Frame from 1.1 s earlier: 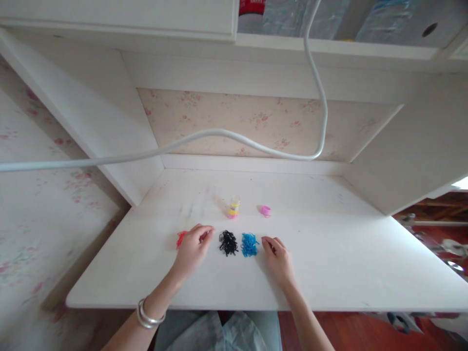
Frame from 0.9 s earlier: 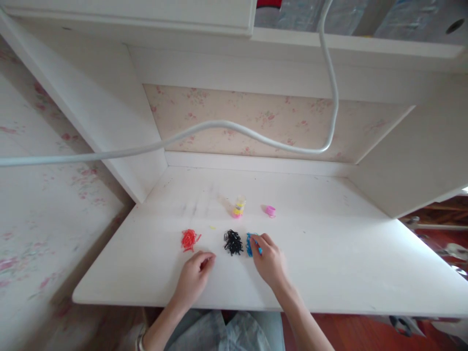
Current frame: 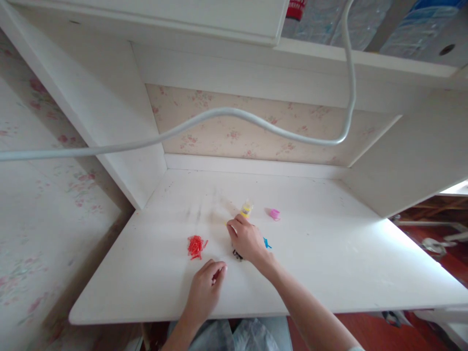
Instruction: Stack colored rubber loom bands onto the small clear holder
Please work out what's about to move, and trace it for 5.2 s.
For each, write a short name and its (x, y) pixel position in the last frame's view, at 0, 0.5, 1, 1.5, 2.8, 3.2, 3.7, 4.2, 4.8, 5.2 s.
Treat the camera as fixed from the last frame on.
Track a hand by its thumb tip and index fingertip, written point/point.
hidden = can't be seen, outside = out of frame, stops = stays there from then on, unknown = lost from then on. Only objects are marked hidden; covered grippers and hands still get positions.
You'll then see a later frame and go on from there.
yellow loom band: (227, 223) (250, 198) hidden hidden hidden hidden hidden hidden hidden hidden
blue loom band: hidden hidden hidden hidden (260, 236) (253, 202) (252, 200) (254, 203) hidden hidden
blue loom band: hidden hidden hidden (272, 247) (280, 248) (280, 249) (281, 249) (281, 249) (281, 237) (257, 201)
left hand: (225, 267)/(229, 267) (225, 269)/(230, 267) (226, 270)/(231, 269) (243, 269)/(246, 271) (257, 232)/(257, 236) (250, 201)/(249, 202) (251, 198)/(251, 199) (251, 201)/(253, 200) (240, 251)/(239, 248) (232, 263)/(233, 263)
right hand: (231, 226)/(228, 228) (254, 201)/(251, 202) (267, 206)/(262, 207) (277, 251)/(271, 249) (287, 248)/(281, 251) (287, 249)/(281, 251) (287, 249)/(281, 251) (288, 249)/(281, 251) (290, 236)/(283, 238) (264, 199)/(259, 202)

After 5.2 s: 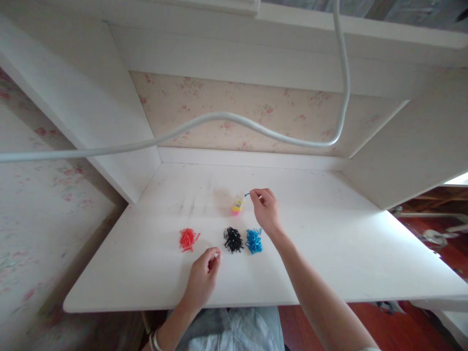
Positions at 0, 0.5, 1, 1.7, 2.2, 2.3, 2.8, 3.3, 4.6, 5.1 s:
blue loom band: hidden hidden hidden (265, 230) (265, 229) (266, 229) (267, 230) (267, 228) (263, 223) (244, 193)
blue loom band: hidden hidden hidden hidden hidden (253, 219) (243, 194) hidden hidden hidden
left hand: (220, 255)/(222, 256) (221, 257)/(224, 254) (226, 261)/(230, 259) (249, 252)/(252, 255) (250, 234)/(252, 235) (248, 217)/(249, 219) (240, 192)/(240, 194) (237, 194)/(237, 195) (259, 249)/(258, 253) (256, 240)/(259, 241)
right hand: (253, 192)/(249, 195) (255, 193)/(251, 196) (265, 232)/(259, 229) (271, 231)/(266, 231) (272, 232)/(267, 232) (271, 232)/(267, 233) (273, 231)/(268, 233) (273, 230)/(267, 232) (269, 220)/(264, 223) (250, 191)/(246, 194)

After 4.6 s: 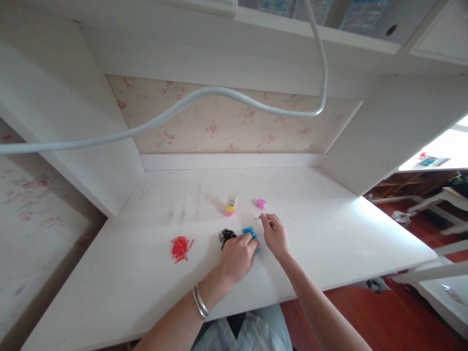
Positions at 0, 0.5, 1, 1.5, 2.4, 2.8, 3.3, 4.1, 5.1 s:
blue loom band: (257, 218) (237, 190) hidden hidden hidden hidden hidden hidden hidden
blue loom band: hidden (251, 228) (251, 228) (242, 221) hidden hidden hidden hidden hidden
blue loom band: hidden hidden hidden hidden (254, 222) (256, 218) (255, 217) (244, 200) hidden
left hand: (257, 245)/(256, 250) (253, 235)/(256, 237) (248, 231)/(252, 230) (238, 221)/(238, 218) (233, 191)/(234, 187) (246, 225)/(251, 222) (259, 252)/(256, 253) (251, 249)/(250, 253) (251, 242)/(257, 243)
right hand: (264, 214)/(259, 219) (242, 187)/(238, 191) (254, 199)/(250, 204) (257, 228)/(248, 226) (257, 220)/(253, 222) (260, 216)/(256, 219) (260, 215)/(257, 217) (249, 201)/(245, 202) (257, 213)/(253, 213)

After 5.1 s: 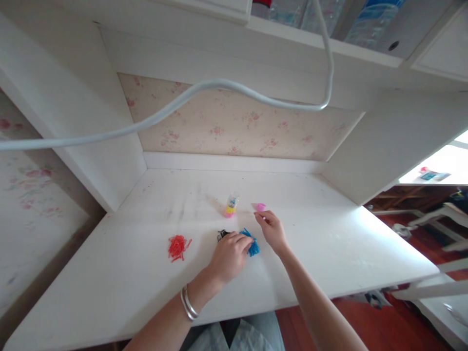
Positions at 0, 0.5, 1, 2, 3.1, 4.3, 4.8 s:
blue loom band: hidden (245, 225) (237, 195) hidden hidden hidden hidden
blue loom band: hidden hidden hidden (256, 221) (241, 190) hidden hidden
blue loom band: hidden hidden hidden hidden hidden (239, 207) (238, 191)
left hand: (250, 245)/(256, 246) (241, 225)/(242, 222) (234, 195)/(236, 190) (245, 232)/(249, 232) (243, 237)/(243, 240) (234, 207)/(236, 207) (234, 188)/(235, 190)
right hand: (257, 215)/(253, 216) (252, 230)/(245, 228) (255, 230)/(253, 232) (262, 220)/(260, 223) (247, 190)/(245, 191) (250, 228)/(240, 228) (251, 226)/(242, 228)

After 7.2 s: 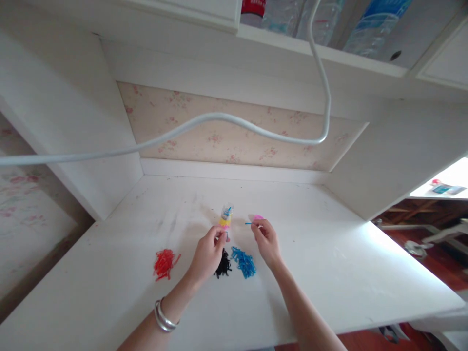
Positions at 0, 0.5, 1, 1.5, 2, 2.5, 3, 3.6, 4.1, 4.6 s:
blue loom band: (238, 219) (230, 202) hidden hidden hidden hidden hidden hidden hidden hidden
blue loom band: (227, 236) (225, 229) (223, 223) (221, 216) (232, 206) hidden hidden hidden hidden hidden
blue loom band: hidden hidden hidden hidden hidden (243, 227) (245, 223) (244, 221) (227, 202) hidden
left hand: (226, 233)/(227, 235) (222, 231)/(227, 228) (224, 233)/(228, 230) (223, 218)/(222, 213) (228, 203)/(229, 203) (238, 243)/(240, 246) (230, 249)/(231, 253) (230, 242)/(234, 244) (230, 238)/(233, 239) (228, 236)/(233, 235)

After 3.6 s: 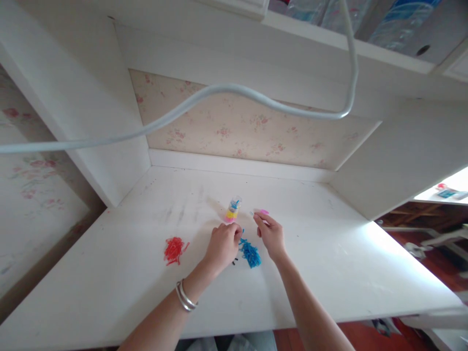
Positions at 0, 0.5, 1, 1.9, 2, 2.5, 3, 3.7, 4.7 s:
blue loom band: (252, 214) (237, 195) hidden hidden hidden hidden hidden hidden hidden
blue loom band: (243, 231) (243, 230) (240, 231) (239, 196) (240, 198) hidden hidden hidden hidden
left hand: (238, 233)/(242, 235) (238, 229)/(242, 230) (238, 226)/(242, 226) (238, 194)/(238, 191) (239, 195)/(239, 192) (250, 237)/(252, 237) (257, 260)/(252, 263) (257, 263)/(255, 268) (256, 255)/(255, 259)
right hand: (257, 214)/(254, 214) (243, 195)/(240, 196) (252, 219)/(249, 222) (252, 237)/(248, 239) (252, 237)/(248, 238) (254, 233)/(250, 237) (252, 240)/(248, 242) (258, 223)/(255, 227) (255, 207)/(251, 207)

